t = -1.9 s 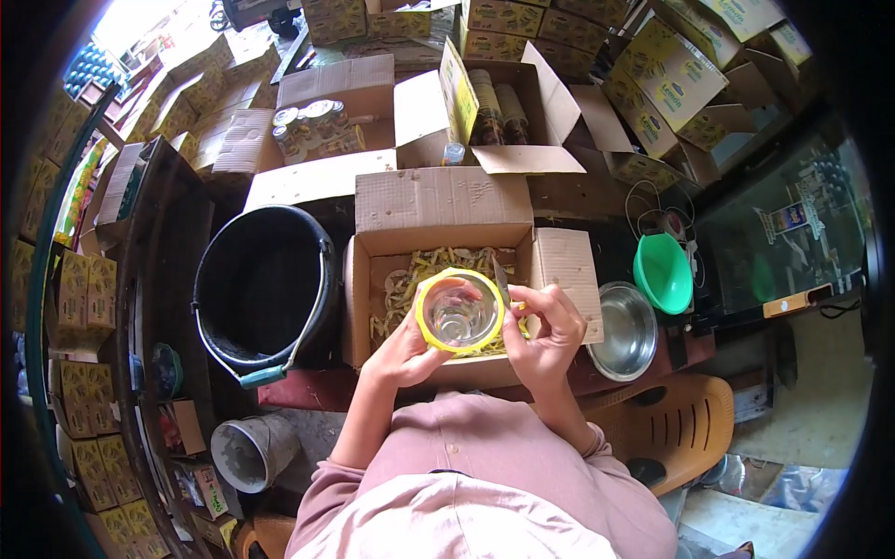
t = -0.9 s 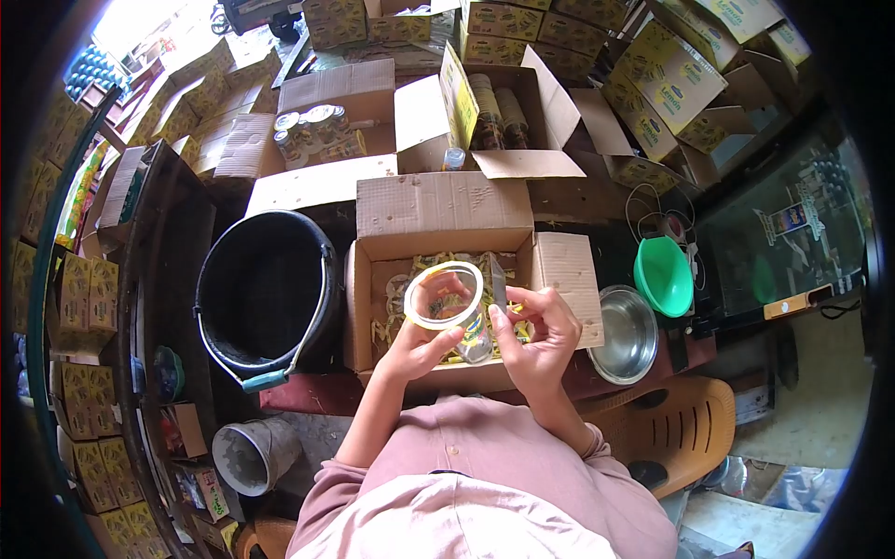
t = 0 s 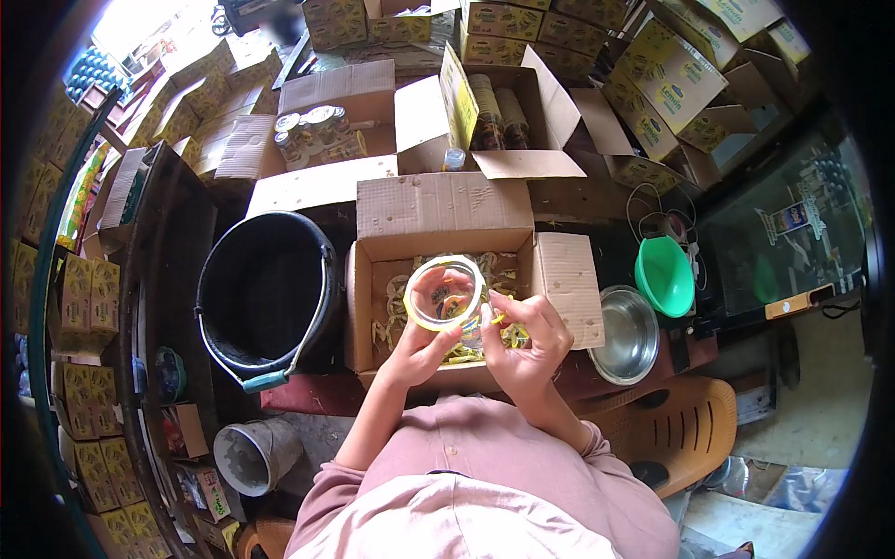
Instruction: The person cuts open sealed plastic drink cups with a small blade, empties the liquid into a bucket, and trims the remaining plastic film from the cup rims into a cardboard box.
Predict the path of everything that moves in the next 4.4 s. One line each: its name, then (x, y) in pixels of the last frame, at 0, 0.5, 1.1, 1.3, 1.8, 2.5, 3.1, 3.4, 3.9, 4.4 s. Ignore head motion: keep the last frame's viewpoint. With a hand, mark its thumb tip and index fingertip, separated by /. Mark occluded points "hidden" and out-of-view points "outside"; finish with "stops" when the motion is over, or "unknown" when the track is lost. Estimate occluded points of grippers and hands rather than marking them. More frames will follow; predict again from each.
clear plastic cup with yellow rim: (447, 299) (451, 305) (453, 309) (454, 312) (455, 315) (457, 318) (459, 318) (456, 315) (459, 324) (458, 322)
small metal blade: (485, 292) (500, 283) (496, 290) (495, 290) (502, 282) (500, 299) (508, 297) (501, 309) (505, 295) (500, 313)
left hand: (463, 329)/(442, 269) (467, 340)/(450, 279) (468, 343)/(456, 287) (469, 345)/(457, 288) (466, 353)/(451, 285) (473, 368)/(456, 285) (471, 368)/(461, 285) (466, 362)/(456, 284) (462, 374)/(464, 292) (460, 370)/(464, 293)
right hand: (491, 314)/(495, 297) (498, 312)/(506, 292) (498, 319)/(502, 296) (501, 315)/(502, 295) (503, 307)/(508, 286) (501, 324)/(508, 304) (504, 322)/(512, 306) (499, 331)/(508, 318) (503, 322)/(510, 304) (503, 334)/(506, 316)

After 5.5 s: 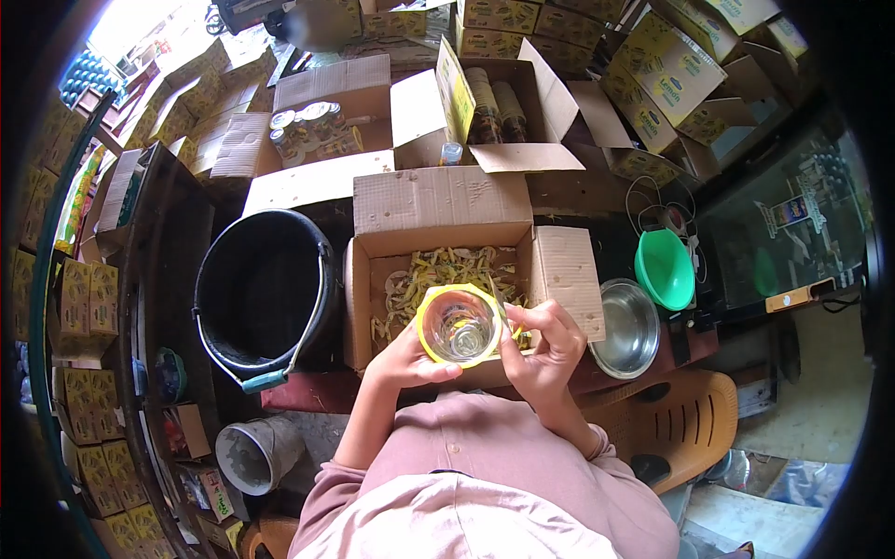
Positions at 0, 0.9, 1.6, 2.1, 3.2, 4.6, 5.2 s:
clear plastic cup with yellow rim: (460, 327) (455, 328) (458, 335) (455, 309) (466, 358) (452, 342) (447, 328)
small metal blade: (499, 302) (497, 314) (495, 307) (497, 301) (504, 328) (493, 337) (486, 303)
left hand: (463, 376)/(466, 299) (475, 366)/(466, 302) (471, 372)/(468, 303) (483, 341)/(451, 281) (480, 389)/(474, 324) (477, 371)/(457, 307) (466, 364)/(453, 295)
right hand: (505, 328)/(506, 307) (500, 331)/(503, 315) (500, 325)/(498, 306) (503, 324)/(505, 309) (506, 351)/(515, 335) (492, 355)/(503, 347) (488, 323)/(493, 310)

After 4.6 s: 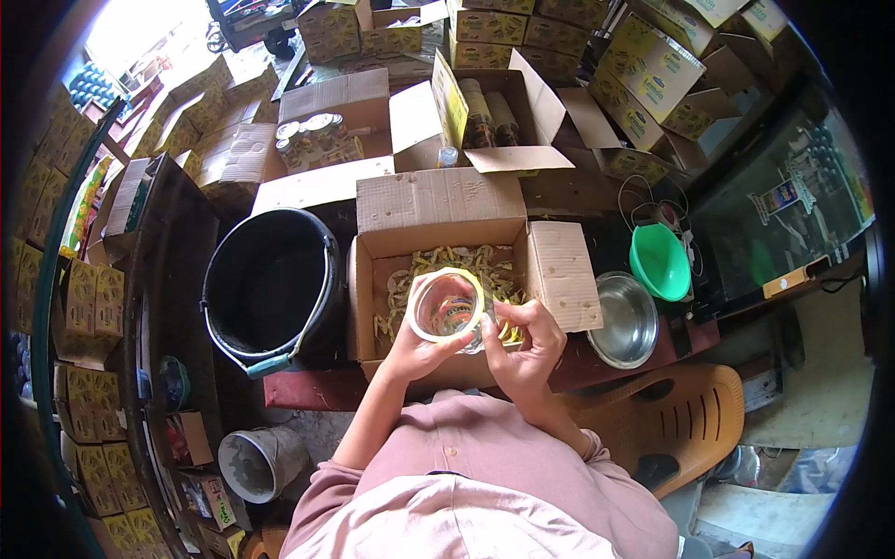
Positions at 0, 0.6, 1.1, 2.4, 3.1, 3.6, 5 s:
clear plastic cup with yellow rim: (450, 310) (445, 300) (449, 303) (447, 284) (451, 288) (456, 297) (441, 294)
small metal blade: (488, 302) (481, 272) (483, 277) (482, 267) (494, 265) (494, 263) (475, 272)
left hand: (475, 338)/(454, 278) (465, 335)/(451, 269) (464, 339)/(456, 272) (464, 316)/(444, 254) (462, 323)/(448, 258) (468, 336)/(454, 264) (465, 317)/(443, 264)
right hand: (488, 320)/(498, 310) (483, 293)/(487, 277) (488, 295)/(488, 277) (481, 292)/(489, 278) (492, 288)/(499, 273) (496, 285)/(500, 272) (482, 290)/(483, 279)

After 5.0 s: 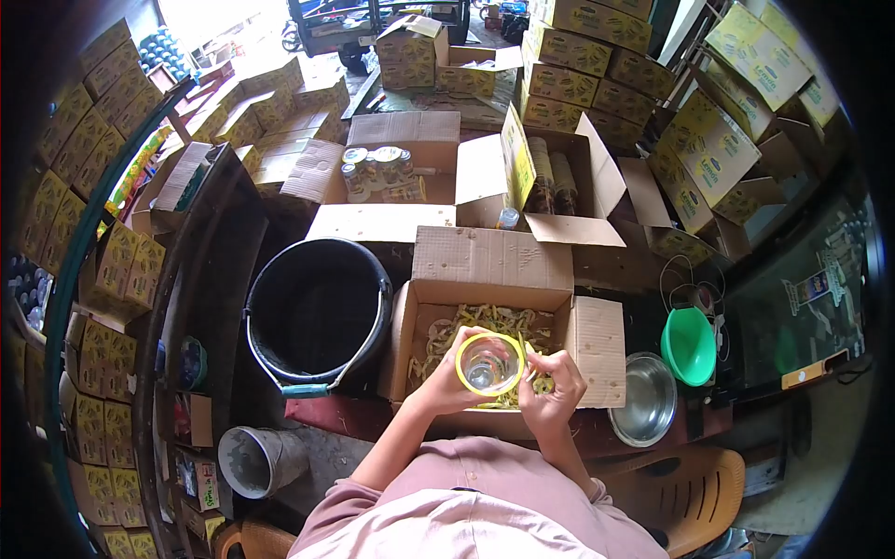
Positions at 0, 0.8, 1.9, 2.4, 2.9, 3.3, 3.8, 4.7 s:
clear plastic cup with yellow rim: (488, 365) (490, 367) (486, 374) (441, 380) (423, 381) (429, 382) (433, 375) (446, 388)
small metal blade: (524, 352) (524, 346) (518, 354) (507, 347) (508, 351) (511, 358) (475, 386) (485, 372)
left hand: (505, 389)/(495, 339) (504, 395)/(504, 352) (498, 401)/(495, 356) (464, 396)/(446, 359) (448, 402)/(427, 364) (412, 411)/(428, 340) (431, 415)/(424, 337) (480, 419)/(441, 358)
right hand: (527, 368)/(531, 361) (528, 364)/(529, 353) (520, 369)/(524, 361) (532, 368)/(512, 336) (529, 368)/(519, 362) (506, 378)/(514, 360) (474, 408)/(482, 394) (489, 377)/(488, 366)

